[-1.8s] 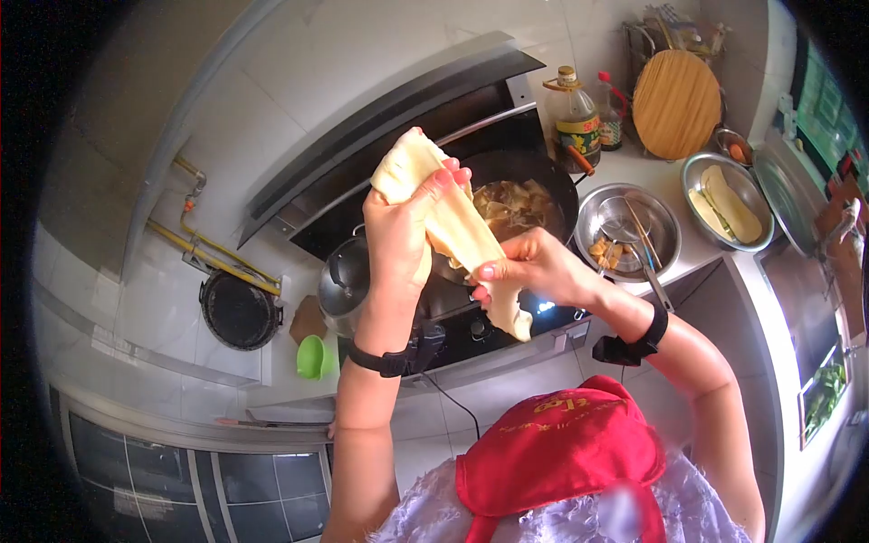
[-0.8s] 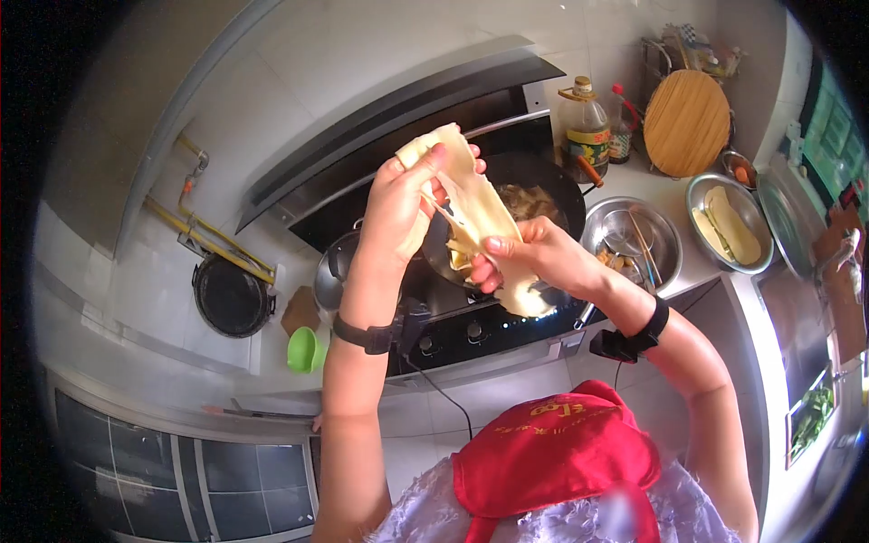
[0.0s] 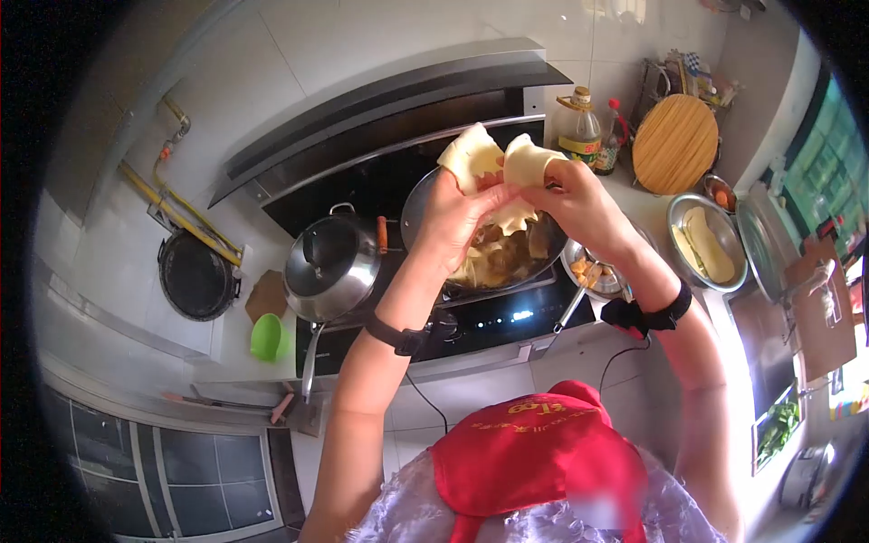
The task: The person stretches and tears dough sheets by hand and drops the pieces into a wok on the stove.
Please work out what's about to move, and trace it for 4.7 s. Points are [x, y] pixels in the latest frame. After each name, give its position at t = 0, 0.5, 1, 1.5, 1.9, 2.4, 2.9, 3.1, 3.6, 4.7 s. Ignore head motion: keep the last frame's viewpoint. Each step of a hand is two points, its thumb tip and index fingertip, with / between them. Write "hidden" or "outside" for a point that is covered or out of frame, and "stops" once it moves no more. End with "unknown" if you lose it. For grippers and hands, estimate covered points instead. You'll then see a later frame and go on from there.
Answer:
pale dough sheet: [500, 170] [476, 186] [426, 196] [483, 201] [493, 196] [492, 218] [497, 243] [481, 234] [454, 222] hidden
left hand: [516, 185]/[497, 145] [438, 158]/[430, 123] [414, 150]/[413, 143] [477, 196]/[473, 182] [500, 185]/[511, 200] [487, 228]/[492, 220] [471, 239]/[481, 227] [424, 215]/[434, 218] [446, 210]/[452, 209] [551, 264]/[550, 260]
right hand: [527, 192]/[528, 185] [569, 193]/[561, 180] [556, 178]/[550, 172] [515, 226]/[512, 216] [523, 162]/[495, 194] [499, 217]/[494, 201] [518, 225]/[520, 221] [544, 210]/[542, 207] [549, 213]/[544, 203] [714, 243]/[713, 246]

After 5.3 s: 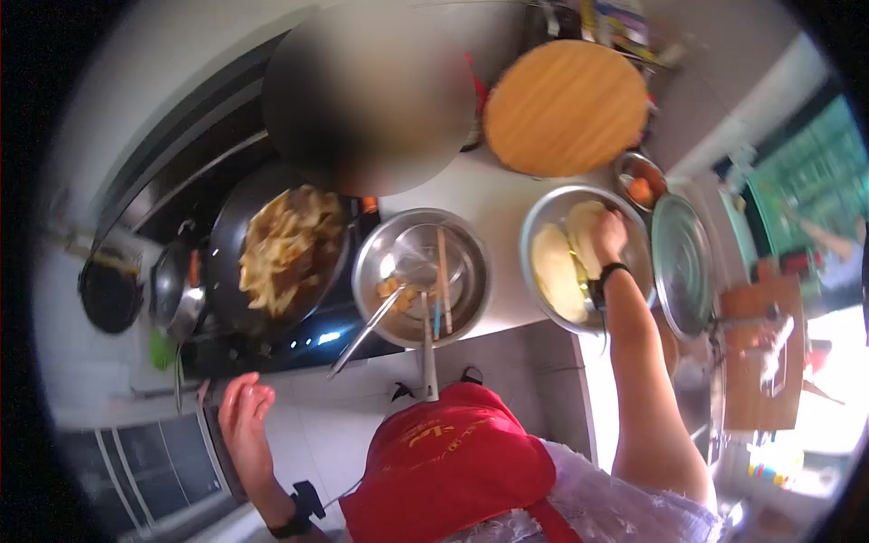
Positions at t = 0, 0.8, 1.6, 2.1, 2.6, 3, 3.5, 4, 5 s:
pale dough sheet: [585, 233] [595, 238] [607, 258] [480, 165] [568, 252] [556, 267] [588, 263] [563, 275] [566, 267]
left hand: [247, 389]/[252, 376] [252, 390]/[261, 378] [399, 359]/[409, 348] [325, 380]/[339, 374] [341, 376]/[351, 373] [368, 371]/[378, 367] [378, 373]/[388, 367] [382, 371]/[392, 365] [363, 377]/[374, 372]
right hand: [603, 218]/[602, 218] [595, 219]/[604, 217] [656, 230]/[653, 228] [587, 87]/[572, 89] [593, 242]/[585, 241] [573, 311]/[567, 290] [606, 243]/[605, 243] [587, 291]/[590, 297] [590, 270]/[588, 272]

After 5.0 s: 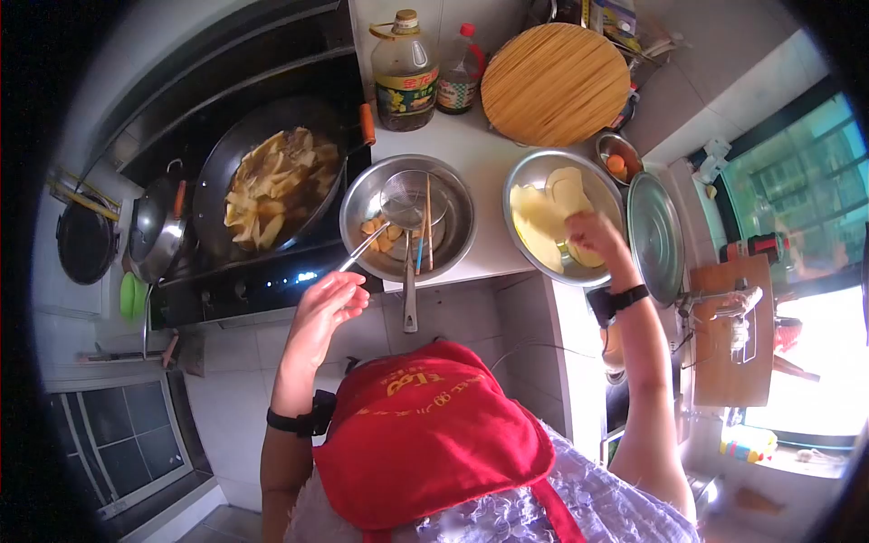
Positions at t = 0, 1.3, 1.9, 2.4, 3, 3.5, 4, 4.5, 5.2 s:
pale dough sheet: [546, 217] [555, 186] [199, 245] [178, 265] [175, 239] [153, 229] [142, 224] [117, 221] [76, 235]
left hand: [351, 284]/[361, 282] [312, 278]/[324, 275] [180, 257]/[209, 254] [142, 243]/[155, 229] [130, 190]/[144, 185] [85, 183]/[98, 178] [67, 173]/[82, 163] unknown
right hand: [569, 219]/[566, 222] [584, 166]/[581, 158] [193, 210]/[201, 194] [213, 270]/[224, 250] [217, 263]/[218, 258] [244, 262]/[249, 262] [264, 269]/[261, 260] [240, 301]/[241, 287] [84, 261]/[96, 252]

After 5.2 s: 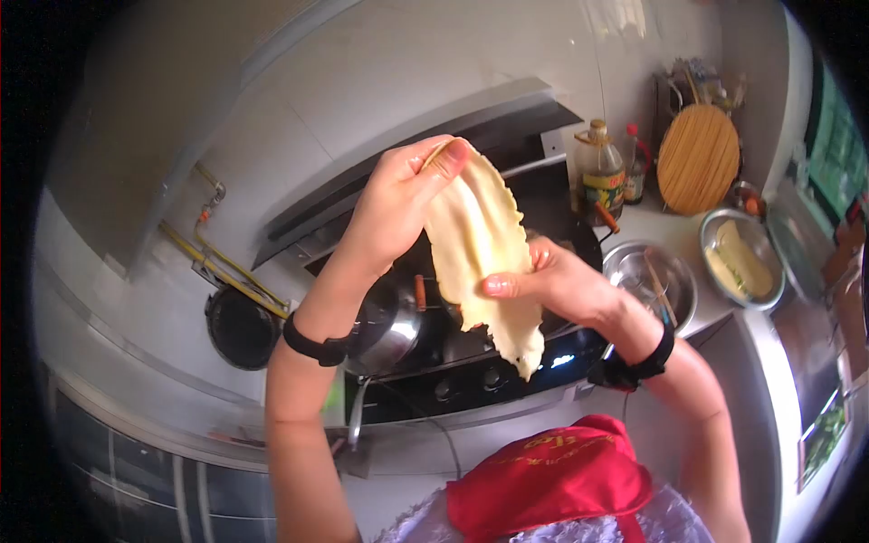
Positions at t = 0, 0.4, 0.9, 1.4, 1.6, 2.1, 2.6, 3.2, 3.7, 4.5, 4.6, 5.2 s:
pale dough sheet: [482, 251] [462, 248] [463, 234] [470, 248] [478, 246] [499, 250] [503, 243] [499, 265] [497, 222] [486, 258] [482, 252] [495, 242]
left hand: [460, 138]/[473, 169] [407, 134]/[439, 155] [392, 118]/[424, 135] [416, 132]/[473, 155] [463, 187]/[482, 175] [504, 251]/[502, 223] [527, 270]/[527, 241] [489, 299]/[509, 252] [463, 167]/[485, 159] [422, 148]/[438, 144] [422, 152]/[440, 150] [388, 144]/[400, 143]
right hand: [485, 286]/[472, 288] [477, 286]/[460, 264] [480, 302]/[485, 287] [461, 177]/[463, 174] [482, 158]/[478, 149] [496, 131]/[491, 137] [480, 113]/[482, 137] [528, 112]/[516, 134] [536, 123]/[501, 174] [490, 288]/[480, 292] [493, 299]/[486, 301] [564, 316]/[555, 318]

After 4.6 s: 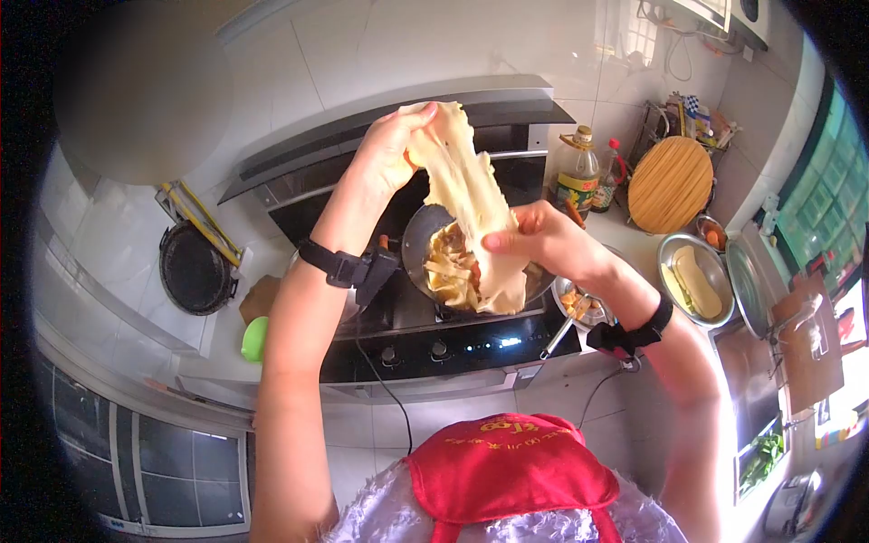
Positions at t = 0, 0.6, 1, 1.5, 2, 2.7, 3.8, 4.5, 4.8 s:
pale dough sheet: [475, 204] [485, 200] [482, 191] [522, 183] [531, 212] [557, 188] [540, 218] [615, 244] [646, 281]
left hand: [438, 105]/[453, 109] [402, 94]/[412, 97] [375, 69]/[399, 75] [520, 77]/[540, 112] [511, 160]/[515, 164] [391, 153]/[390, 140] [524, 185]/[524, 186] [476, 190]/[475, 187] [496, 236]/[480, 245]
right hand: [484, 244]/[472, 248] [542, 276]/[530, 279] [565, 282]/[554, 288] [529, 199]/[529, 167] [530, 178]/[526, 179] [596, 169]/[585, 171] [564, 192]/[558, 183] [629, 231]/[620, 225] [650, 261]/[644, 255]

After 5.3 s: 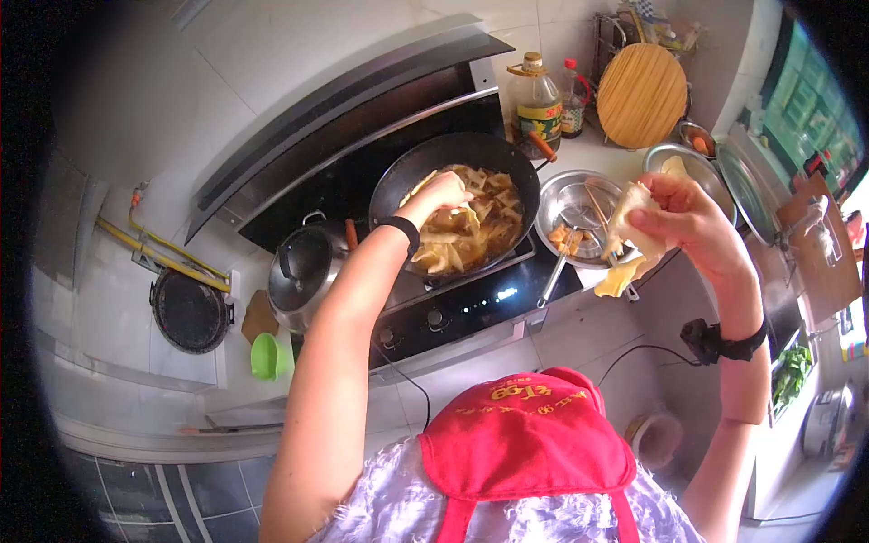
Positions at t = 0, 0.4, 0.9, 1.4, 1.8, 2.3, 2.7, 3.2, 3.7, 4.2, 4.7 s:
pale dough sheet: [630, 231] [589, 231] [495, 235] [517, 242] [532, 204] [445, 254] [443, 243] [379, 241] [399, 210] [372, 218] [439, 250]
left hand: [472, 199]/[459, 202] [489, 169]/[499, 207] [483, 278]/[488, 273] [449, 318]/[453, 298] [415, 272]/[394, 247] [442, 261]/[450, 252] [439, 269]/[440, 266] [353, 247]/[359, 243] [395, 211]/[398, 184] [374, 188]/[380, 162] [439, 264]/[441, 239]
right hand: [635, 213]/[627, 207] [597, 208]/[591, 161] [523, 203]/[531, 169] [566, 210]/[578, 185] [547, 199]/[559, 160] [449, 254]/[458, 205] [451, 258]/[452, 212] [505, 196]/[498, 192] [467, 180]/[468, 169] [419, 218]/[415, 242] [438, 231]/[429, 225]

